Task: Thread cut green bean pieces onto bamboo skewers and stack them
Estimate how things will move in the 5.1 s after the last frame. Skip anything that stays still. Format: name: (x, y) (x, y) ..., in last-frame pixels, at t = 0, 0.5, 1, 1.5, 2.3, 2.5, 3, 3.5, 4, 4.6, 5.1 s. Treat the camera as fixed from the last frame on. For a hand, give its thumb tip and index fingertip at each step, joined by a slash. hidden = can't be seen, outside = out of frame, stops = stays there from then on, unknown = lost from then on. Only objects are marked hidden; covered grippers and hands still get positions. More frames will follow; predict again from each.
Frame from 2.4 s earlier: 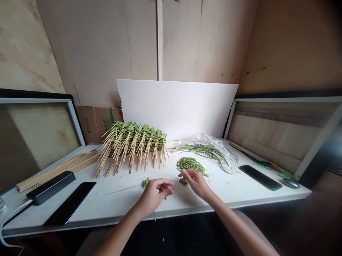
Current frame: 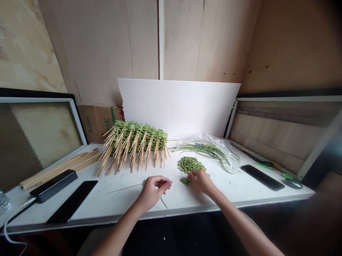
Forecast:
long green bean stalk: (162, 198) (169, 185) (170, 187) (175, 192) (168, 193) (165, 195) (169, 187) (171, 183) (170, 185) (169, 188) (164, 186)
left hand: (172, 182)/(172, 184) (173, 185)/(174, 180) (174, 185)/(176, 188) (176, 187)/(176, 196) (170, 177)/(169, 182) (173, 181)/(171, 183) (174, 182)/(173, 178) (172, 181)/(173, 184) (174, 182)/(174, 187) (173, 184)/(173, 193) (166, 174)/(167, 180)
right hand: (187, 170)/(189, 180) (176, 181)/(176, 182) (176, 187)/(176, 186) (177, 187)/(176, 190) (186, 170)/(189, 179) (179, 179)/(177, 175) (177, 183)/(174, 183) (174, 187)/(172, 182) (174, 185)/(172, 183) (172, 188)/(170, 189) (181, 175)/(181, 174)

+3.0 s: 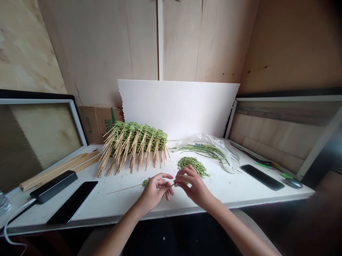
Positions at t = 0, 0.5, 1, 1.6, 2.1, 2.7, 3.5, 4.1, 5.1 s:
left hand: (174, 182)/(173, 178) (172, 181)/(173, 184) (174, 182)/(174, 187) (173, 184)/(173, 193) (166, 174)/(167, 180) (165, 173)/(165, 176) (173, 183)/(173, 189) (169, 177)/(170, 182) (172, 181)/(172, 183)
right hand: (176, 183)/(174, 183) (174, 187)/(172, 182) (174, 185)/(172, 183) (172, 188)/(170, 189) (181, 175)/(181, 175) (172, 186)/(172, 185) (174, 184)/(172, 186) (187, 168)/(185, 169) (202, 164)/(202, 168)

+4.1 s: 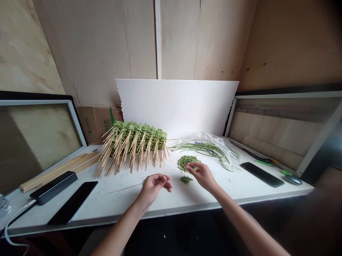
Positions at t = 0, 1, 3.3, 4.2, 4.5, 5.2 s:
bamboo skewer partly threaded with green pieces: (143, 183) (143, 183) (143, 183) (143, 183) (143, 183) (148, 176)
long green bean stalk: (164, 182) (170, 186) hidden hidden hidden hidden
cut green bean piece: hidden hidden (190, 179) (190, 178) (193, 174) (181, 159)
right hand: (186, 167)/(185, 167) (201, 163)/(202, 167) (192, 181)/(189, 182) (192, 182)/(190, 183) (197, 175)/(191, 174) (182, 160)/(179, 162)

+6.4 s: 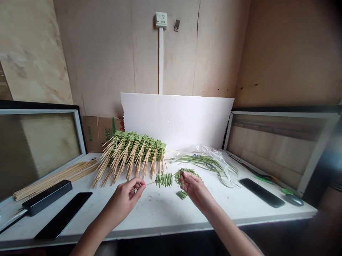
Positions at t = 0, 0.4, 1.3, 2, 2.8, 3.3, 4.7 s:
cut green bean piece: (182, 175) (178, 177) (179, 180) (179, 180) (188, 175) (191, 176) (179, 179)
right hand: (185, 173)/(182, 175) (184, 175)/(181, 176) (183, 177)/(182, 178) (182, 177)/(181, 179) (191, 172)/(192, 173) (194, 172)/(197, 175) (183, 178)/(182, 173)

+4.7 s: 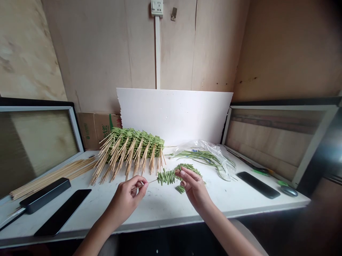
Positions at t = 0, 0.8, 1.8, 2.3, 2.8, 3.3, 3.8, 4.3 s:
cut green bean piece: (177, 174) (179, 174) (176, 178) (175, 179) (175, 180) (175, 180) hidden hidden
right hand: (181, 173)/(180, 168) (182, 171)/(180, 171) (179, 174)/(179, 177) (178, 175)/(178, 179) (177, 178)/(176, 180) (175, 180)/(175, 180) (182, 174)/(180, 175) (181, 188)/(183, 188)

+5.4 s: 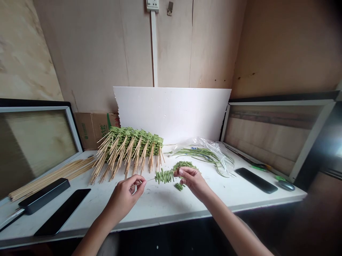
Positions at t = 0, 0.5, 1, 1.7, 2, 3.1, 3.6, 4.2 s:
left hand: (145, 184)/(146, 183) (145, 184)/(146, 185) (145, 184)/(144, 187) (147, 184)/(147, 187) (147, 184)/(147, 189) (148, 187)/(149, 190) (147, 184)/(148, 187) (144, 184)/(145, 188)

